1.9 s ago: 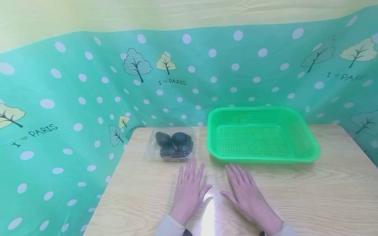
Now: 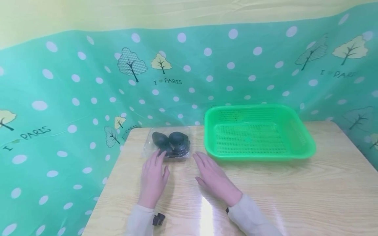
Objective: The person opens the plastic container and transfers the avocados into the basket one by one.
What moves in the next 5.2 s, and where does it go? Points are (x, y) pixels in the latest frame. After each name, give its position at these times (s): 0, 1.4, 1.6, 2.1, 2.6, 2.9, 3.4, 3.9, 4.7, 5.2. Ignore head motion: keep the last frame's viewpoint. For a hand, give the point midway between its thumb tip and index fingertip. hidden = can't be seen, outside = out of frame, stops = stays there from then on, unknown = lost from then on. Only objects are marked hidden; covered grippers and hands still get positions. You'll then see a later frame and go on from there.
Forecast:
left hand: (163, 160) (150, 156) (149, 156) (148, 155) stops
right hand: (193, 167) (183, 154) (181, 154) (181, 152) (180, 152) (180, 152) (180, 152) (180, 151) (176, 150) (175, 150)

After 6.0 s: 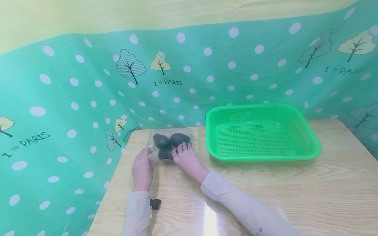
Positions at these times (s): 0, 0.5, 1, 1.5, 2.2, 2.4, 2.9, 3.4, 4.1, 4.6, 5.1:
left hand: (147, 156) (147, 155) (147, 155) (147, 156) (148, 154) (149, 153) (149, 153) (145, 151) (144, 150) (143, 146) (142, 142)
right hand: (175, 152) (174, 151) (174, 151) (175, 151) (171, 152) (172, 152) (171, 152) (171, 153) (172, 151) (171, 148) (171, 143)

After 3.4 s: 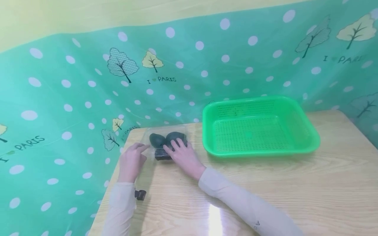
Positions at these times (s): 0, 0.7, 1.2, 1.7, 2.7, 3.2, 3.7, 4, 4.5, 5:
clear plastic clamshell container: (167, 144) (166, 144) (166, 144) (166, 144) (164, 142) (164, 142) (165, 140) (165, 139) (164, 136) (164, 132)
left hand: (141, 151) (139, 149) (138, 145) (137, 141) (133, 131) (133, 129) (132, 125) (130, 121) (130, 120) (131, 124)
right hand: (167, 151) (167, 150) (166, 146) (166, 141) (163, 128) (167, 125) (167, 121) (168, 115) (170, 109) (171, 110)

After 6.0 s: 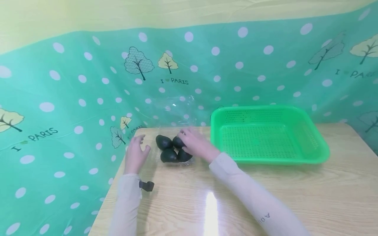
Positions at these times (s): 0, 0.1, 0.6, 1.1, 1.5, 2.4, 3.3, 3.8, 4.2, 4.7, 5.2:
dark green avocado: (184, 155) (184, 155) (184, 155) (184, 155) (184, 155) (184, 152) (183, 152) (183, 151) (183, 150) (184, 148) (185, 147)
left hand: (142, 141) (143, 142) (146, 148) stops
right hand: (177, 143) (178, 147) (179, 153) (180, 156) (179, 157) (176, 155) (176, 155) (176, 155) (176, 154) (176, 152) (177, 149)

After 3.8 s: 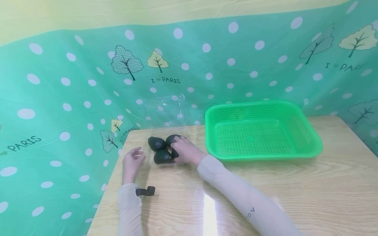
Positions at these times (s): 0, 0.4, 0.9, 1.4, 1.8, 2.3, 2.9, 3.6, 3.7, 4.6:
dark green avocado: (177, 153) (177, 152) (177, 150) (178, 148) (179, 147) (187, 142) (195, 138) (207, 134) (210, 134) (221, 137)
right hand: (171, 156) (171, 156) (170, 153) (171, 150) (173, 149) (180, 144) (188, 140) (200, 134) (202, 134) (214, 137)

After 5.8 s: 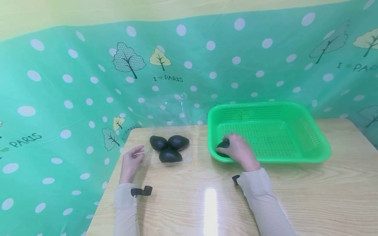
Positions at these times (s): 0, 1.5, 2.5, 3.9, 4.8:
right hand: (218, 147) (218, 138) (178, 141) (166, 153) (164, 155)

